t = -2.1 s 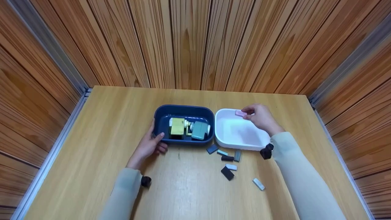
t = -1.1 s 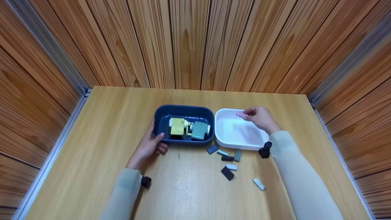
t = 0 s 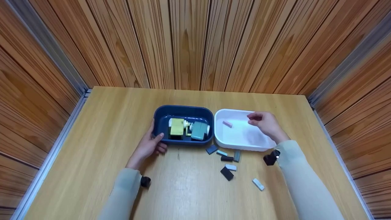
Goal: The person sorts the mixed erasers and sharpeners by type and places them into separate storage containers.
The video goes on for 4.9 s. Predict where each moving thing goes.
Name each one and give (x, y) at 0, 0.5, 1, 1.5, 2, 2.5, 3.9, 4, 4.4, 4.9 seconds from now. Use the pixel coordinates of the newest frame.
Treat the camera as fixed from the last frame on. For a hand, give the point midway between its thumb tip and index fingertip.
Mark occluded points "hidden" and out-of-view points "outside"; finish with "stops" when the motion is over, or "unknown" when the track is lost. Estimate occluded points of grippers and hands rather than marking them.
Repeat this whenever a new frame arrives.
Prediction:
light grey eraser: (258, 185) (258, 185) (258, 185) (258, 185) (258, 185) (258, 185) (259, 183) (259, 183) (260, 183) (263, 176)
right hand: (251, 120) (255, 122) (260, 131) (266, 147) (267, 167) (264, 181) (261, 185) (262, 185) (263, 184) (266, 178)

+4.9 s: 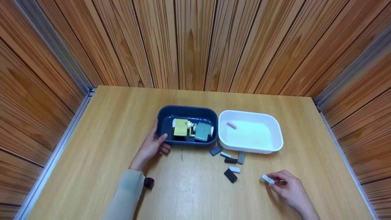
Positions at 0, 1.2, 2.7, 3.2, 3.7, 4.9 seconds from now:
light grey eraser: (268, 179) (268, 158) (266, 141) (264, 132) (260, 126) (260, 121)
right hand: (271, 181) (271, 159) (267, 141) (265, 133) (262, 126) (260, 121)

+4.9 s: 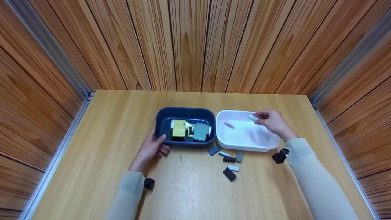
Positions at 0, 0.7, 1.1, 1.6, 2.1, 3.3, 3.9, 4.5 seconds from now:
light grey eraser: (253, 117) (244, 136) stops
right hand: (257, 120) (253, 118) (255, 119) (256, 120) (257, 124) (253, 151) (249, 160) (247, 161)

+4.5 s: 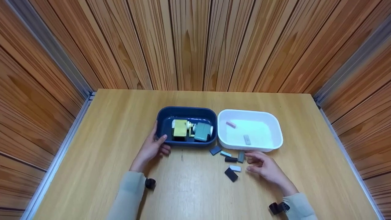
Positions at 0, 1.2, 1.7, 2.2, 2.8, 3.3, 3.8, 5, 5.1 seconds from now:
dark grey eraser: (241, 156) (242, 171) (243, 172) (244, 172) (246, 169) (248, 166) (252, 162) (276, 146) (278, 145)
right hand: (249, 161) (247, 170) (246, 172) (247, 172) (250, 169) (251, 166) (256, 162) (280, 146) (281, 146)

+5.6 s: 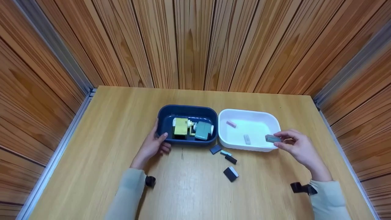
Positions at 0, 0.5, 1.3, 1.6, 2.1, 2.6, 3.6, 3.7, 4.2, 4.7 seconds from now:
dark grey eraser: (274, 139) (268, 125) (262, 115) (261, 115) (262, 116) (264, 133) stops
right hand: (277, 140) (271, 126) (266, 117) (265, 118) (266, 119) (266, 120) (267, 121) (267, 122) (264, 130) (257, 141)

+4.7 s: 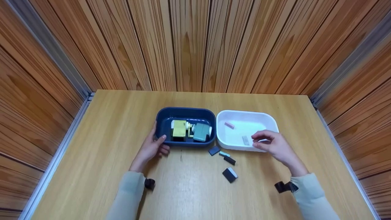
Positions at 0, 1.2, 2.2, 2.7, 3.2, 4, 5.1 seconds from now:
large black eraser: (229, 175) (229, 175) (229, 176) (229, 175) (229, 174) (231, 169) (246, 159)
right hand: (255, 141) (234, 172) (231, 176) (231, 174) (232, 173) (234, 169) (249, 159)

